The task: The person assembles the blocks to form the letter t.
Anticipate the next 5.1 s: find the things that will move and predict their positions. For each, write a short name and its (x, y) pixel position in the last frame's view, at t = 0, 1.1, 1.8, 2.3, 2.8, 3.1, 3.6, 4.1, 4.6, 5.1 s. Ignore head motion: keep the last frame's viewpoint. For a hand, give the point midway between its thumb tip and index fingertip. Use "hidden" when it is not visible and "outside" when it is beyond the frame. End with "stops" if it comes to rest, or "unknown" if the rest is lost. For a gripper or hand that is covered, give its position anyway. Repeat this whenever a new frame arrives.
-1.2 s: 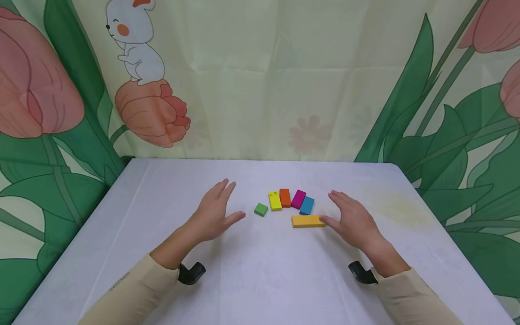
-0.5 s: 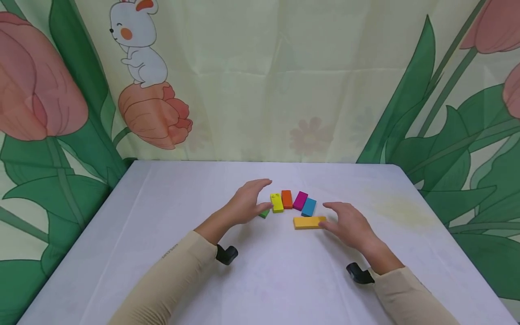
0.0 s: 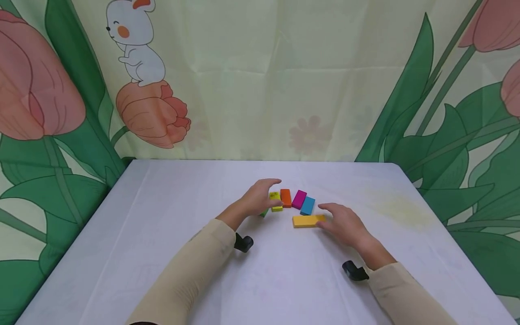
long yellow-orange block: (309, 221) (310, 222) (310, 222) (311, 224) (311, 226) (311, 229) (311, 229) (309, 233) (305, 239) (302, 241)
red-orange block: (285, 198) (286, 198) (288, 205) (288, 212) (287, 219) (286, 218) (286, 216) (287, 219) (285, 221) (284, 222)
left hand: (285, 193) (290, 197) (292, 205) (292, 212) (290, 219) (291, 218) (289, 221) (287, 222) (285, 224) (283, 224)
right hand: (321, 217) (320, 222) (320, 226) (320, 229) (319, 233) (317, 234) (316, 234) (312, 236) (307, 242) (303, 242)

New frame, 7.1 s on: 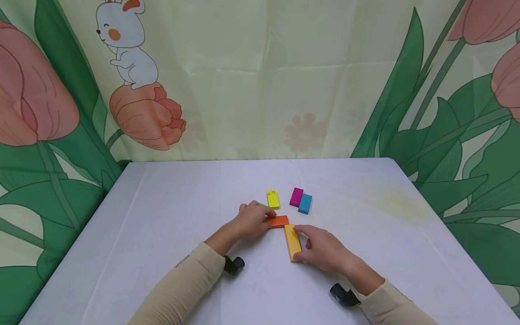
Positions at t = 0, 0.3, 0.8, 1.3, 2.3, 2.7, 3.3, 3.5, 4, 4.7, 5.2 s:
left hand: (277, 224) (277, 223) (277, 222) (278, 223) (281, 225) (285, 228) (290, 231) stops
right hand: (295, 245) (295, 245) (294, 245) (295, 246) (296, 245) (300, 242) (312, 219) (314, 211) (311, 204) (315, 208) (311, 209)

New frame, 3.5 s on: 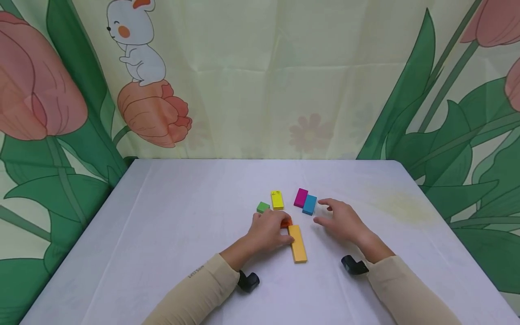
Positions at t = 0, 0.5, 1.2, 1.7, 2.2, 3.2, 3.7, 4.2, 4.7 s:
blue block: (310, 204) (310, 205) (309, 210) (309, 211) (306, 213) (302, 219) stops
right hand: (319, 212) (316, 205) (320, 209) (316, 210) (314, 212) (310, 219) stops

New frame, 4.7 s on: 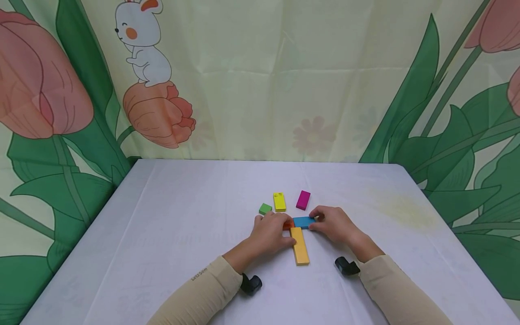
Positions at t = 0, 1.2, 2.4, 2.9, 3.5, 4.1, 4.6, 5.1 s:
right hand: (312, 224) (309, 227) (305, 232) stops

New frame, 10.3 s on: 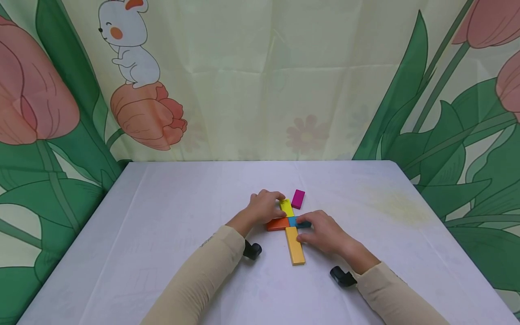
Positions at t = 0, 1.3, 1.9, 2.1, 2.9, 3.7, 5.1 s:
left hand: (288, 209) (280, 204) (265, 210) (262, 209) (259, 210) (261, 212) (263, 217)

